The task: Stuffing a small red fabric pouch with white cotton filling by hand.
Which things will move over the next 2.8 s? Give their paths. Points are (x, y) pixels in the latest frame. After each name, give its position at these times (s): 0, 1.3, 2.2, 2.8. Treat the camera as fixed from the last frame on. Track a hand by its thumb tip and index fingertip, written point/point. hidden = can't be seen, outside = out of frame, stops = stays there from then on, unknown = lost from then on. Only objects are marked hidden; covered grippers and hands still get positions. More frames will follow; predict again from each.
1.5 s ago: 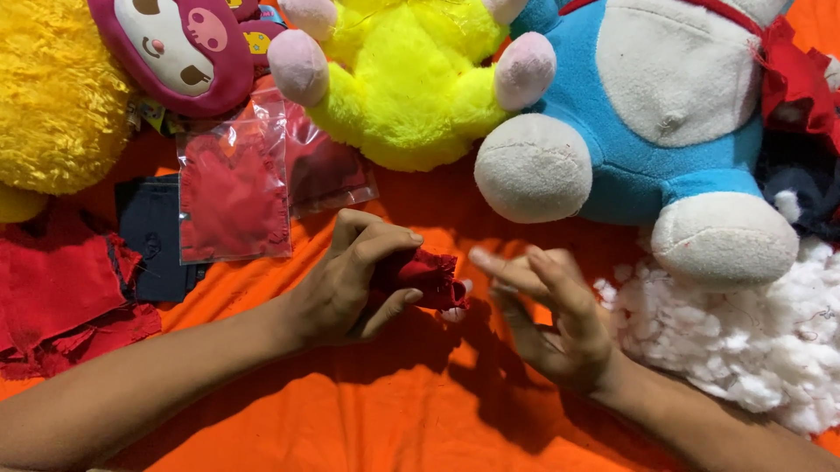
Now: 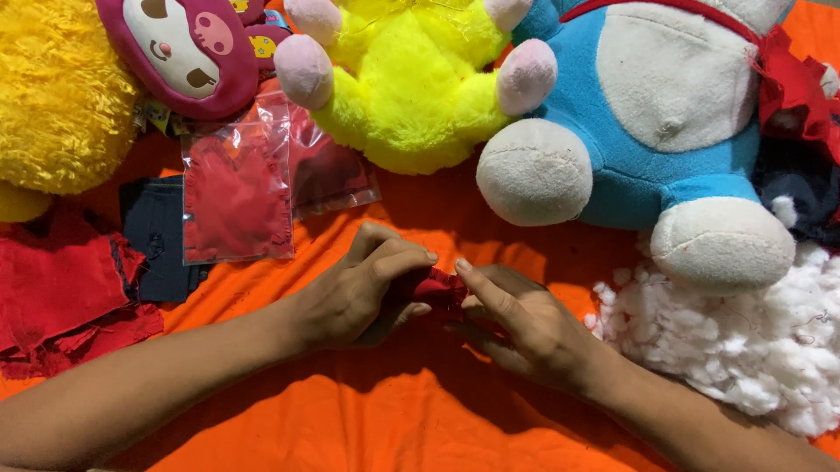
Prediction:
small red fabric pouch: (430, 290) (409, 267) (434, 322) (418, 289)
small white cotton tuft: hidden (441, 309) (460, 291) (458, 294)
left hand: (430, 305)/(427, 258) (412, 278)/(401, 237) (431, 339)/(442, 300) (431, 309)/(417, 260)
right hand: (458, 334)/(461, 266) (451, 309)/(462, 295) (468, 307)/(459, 294) (460, 318)/(462, 302)

